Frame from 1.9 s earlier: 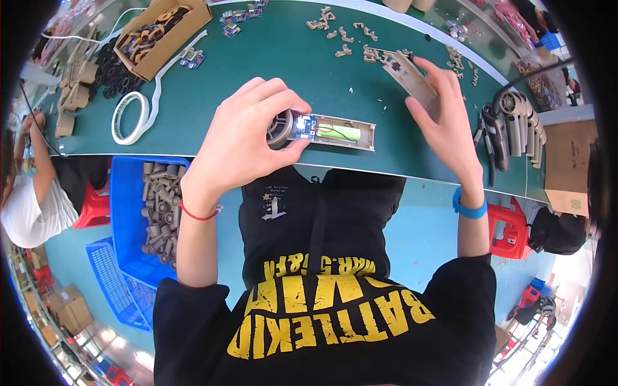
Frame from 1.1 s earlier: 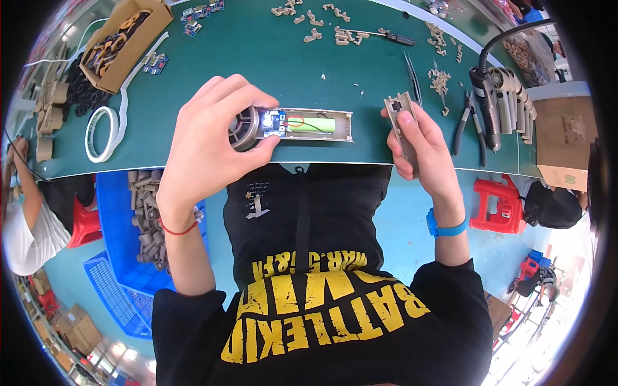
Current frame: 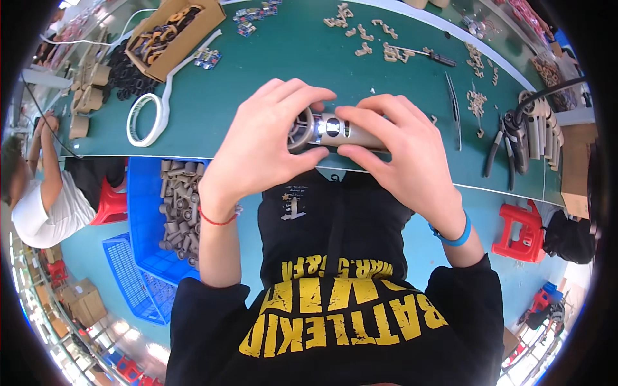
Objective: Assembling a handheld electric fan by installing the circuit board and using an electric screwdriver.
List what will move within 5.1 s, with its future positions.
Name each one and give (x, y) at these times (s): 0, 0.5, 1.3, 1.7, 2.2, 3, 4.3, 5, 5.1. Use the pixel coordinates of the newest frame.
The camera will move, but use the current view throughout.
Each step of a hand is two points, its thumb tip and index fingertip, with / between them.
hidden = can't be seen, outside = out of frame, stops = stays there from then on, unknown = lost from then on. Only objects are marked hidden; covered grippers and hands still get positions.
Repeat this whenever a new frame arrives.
beige handheld fan with lit display: (323, 130) (321, 125) (349, 116) (356, 102) (314, 127) (316, 126) (309, 138) (346, 144) (344, 145)
small beige button piece: (434, 120) (434, 120) (434, 120) (434, 120) (434, 120) (434, 120) (419, 117) (385, 181) (386, 183)
left hand: (313, 146)/(331, 101) (315, 142)/(326, 103) (332, 141)/(334, 111) (345, 133)/(354, 71) (332, 169)/(284, 70) (367, 178)/(359, 121) (332, 172)/(335, 136) (372, 203)/(359, 148) (368, 203)/(357, 146)
right hand: (353, 151)/(349, 114) (341, 149)/(336, 113) (380, 127)/(371, 118) (386, 135)/(382, 104) (348, 186)/(358, 136) (374, 175)/(332, 164) (428, 125)/(427, 118) (386, 181)/(377, 165) (382, 186)/(374, 168)

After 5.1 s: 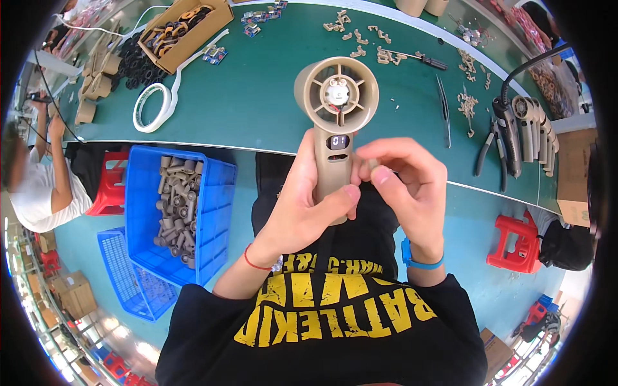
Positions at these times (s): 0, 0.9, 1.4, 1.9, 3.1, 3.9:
beige handheld fan with lit display: (335, 133) (339, 145) (347, 152) (344, 153) (345, 152) (338, 145)
small beige button piece: (372, 164) (343, 168) hidden hidden hidden hidden
left hand: (357, 188)/(348, 136) (351, 193)/(346, 145) (345, 179)/(350, 150) (335, 171)/(345, 156) (347, 182)/(348, 146) (337, 172)/(348, 138)
right hand: (371, 173)/(362, 154) (350, 176)/(353, 162) (349, 177)/(364, 149) (344, 185)/(355, 154) (349, 179)/(361, 146) (350, 174)/(357, 144)

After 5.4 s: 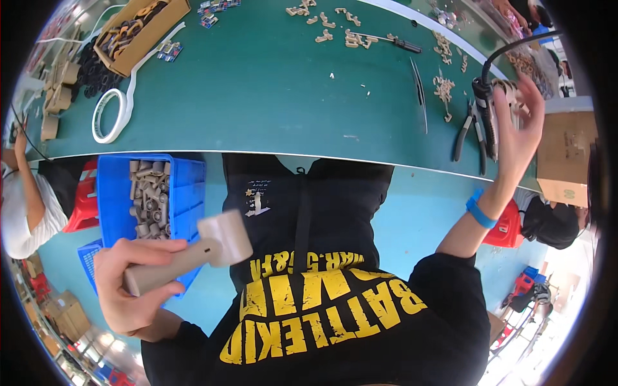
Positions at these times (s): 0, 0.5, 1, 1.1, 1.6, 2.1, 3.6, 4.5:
beige handheld fan with lit display: (198, 253) (244, 250) (271, 252) (267, 245) (308, 179) (325, 206) (311, 228) (305, 204)
black electric screwdriver: (487, 116) (530, 117) (453, 51) (450, 53) (487, 129) (477, 162) (477, 207) (467, 75)
left hand: (177, 277)/(150, 253) (259, 276)/(268, 264) (302, 257)/(292, 258) (299, 247)/(289, 250) (354, 188)/(353, 163) (353, 199)/(353, 191) (371, 244)/(349, 212) (337, 206)/(325, 200)
right hand: (496, 89)/(515, 72) (514, 106)/(516, 92) (450, 25)/(454, 17) (448, 25)/(452, 18) (549, 115)/(553, 87) (545, 185)/(557, 142) (544, 266)/(549, 210) (451, 51)/(466, 34)

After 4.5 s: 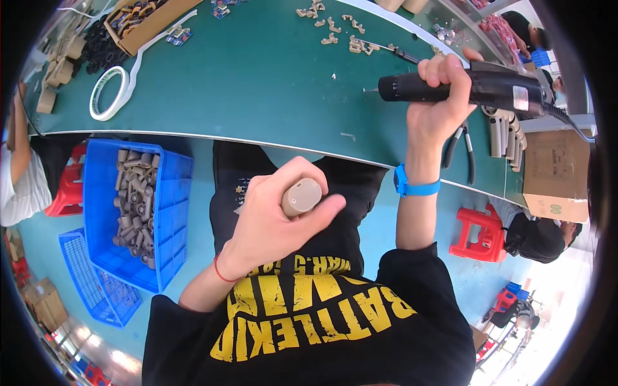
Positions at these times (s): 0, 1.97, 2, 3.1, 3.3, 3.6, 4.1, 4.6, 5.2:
beige handheld fan with lit display: (301, 197) (293, 206) (293, 207) (286, 225) (297, 202) (353, 160) (495, 262) (506, 324) (525, 184)
black electric screwdriver: (464, 87) (461, 205) (461, 206) (504, 117) (496, 112) (495, 138) stops
left hand: (333, 200)/(321, 193) (345, 210)/(329, 204) (346, 211)/(329, 204) (272, 161)/(270, 210) (236, 136)/(252, 194) (203, 197)/(277, 237) (325, 159)/(323, 168) (290, 96)/(293, 105) (283, 94)/(283, 107)
right hand: (452, 61)/(466, 48) (554, 219)/(561, 168) (550, 228)/(559, 175) (486, 117)/(498, 115) (489, 118)/(500, 115) (366, 258)/(305, 202) (505, 329)/(507, 320) (505, 341)/(515, 340) (529, 189)/(522, 179)

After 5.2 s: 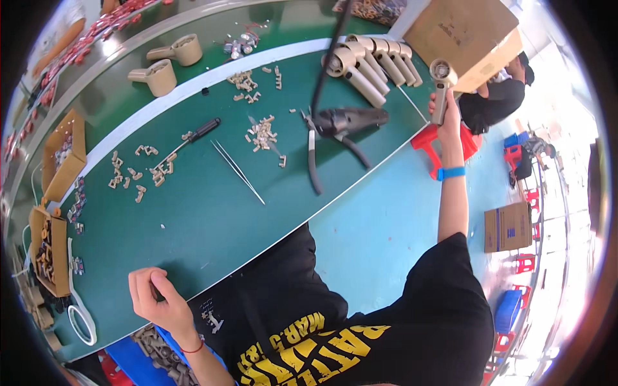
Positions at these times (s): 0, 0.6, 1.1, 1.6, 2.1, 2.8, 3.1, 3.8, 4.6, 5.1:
beige handheld fan with lit display: (441, 89) (422, 64) (419, 67) (419, 67) (419, 67) hidden hidden hidden hidden hidden
beige handheld fan with dark display: (155, 77) (155, 77) (161, 69) (142, 214) (172, 312) (162, 261) (188, 201) (207, 169) stops
left hand: (150, 271)/(160, 276) (158, 253)/(161, 256) (182, 84)/(166, 65) (138, 256)/(147, 208) (167, 326)/(166, 303) (158, 274)/(105, 251) (169, 247)/(152, 229) (172, 225)/(169, 219) (161, 223)/(157, 221) (155, 224)/(149, 222)
right hand: (449, 90)/(434, 87) (431, 64)/(433, 62) (387, 207)/(378, 214) (265, 244)/(242, 224) (201, 313)/(195, 292) (185, 269)/(176, 253) (214, 210)/(196, 194) (235, 176)/(206, 172) (230, 172)/(205, 167) (229, 175)/(205, 170)

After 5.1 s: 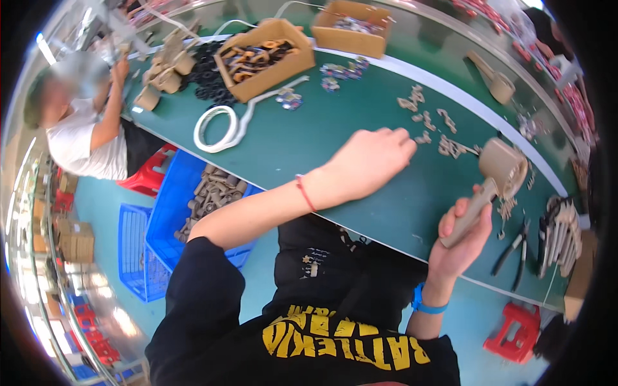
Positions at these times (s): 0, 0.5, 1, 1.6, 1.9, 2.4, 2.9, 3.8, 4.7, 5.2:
beige handheld fan with dark display: (490, 188) (485, 186) (482, 185) (482, 185) (482, 184) (486, 190) (489, 185) (488, 181) (490, 186) (453, 185)
left hand: (398, 162)/(396, 156) (388, 159)/(391, 152) (391, 157)/(388, 156) (381, 148)/(380, 146) (384, 147)/(381, 145) (386, 151)/(384, 144) (386, 152)/(385, 146) (367, 196)/(367, 190) (371, 245)/(371, 239) (382, 232)/(392, 227)

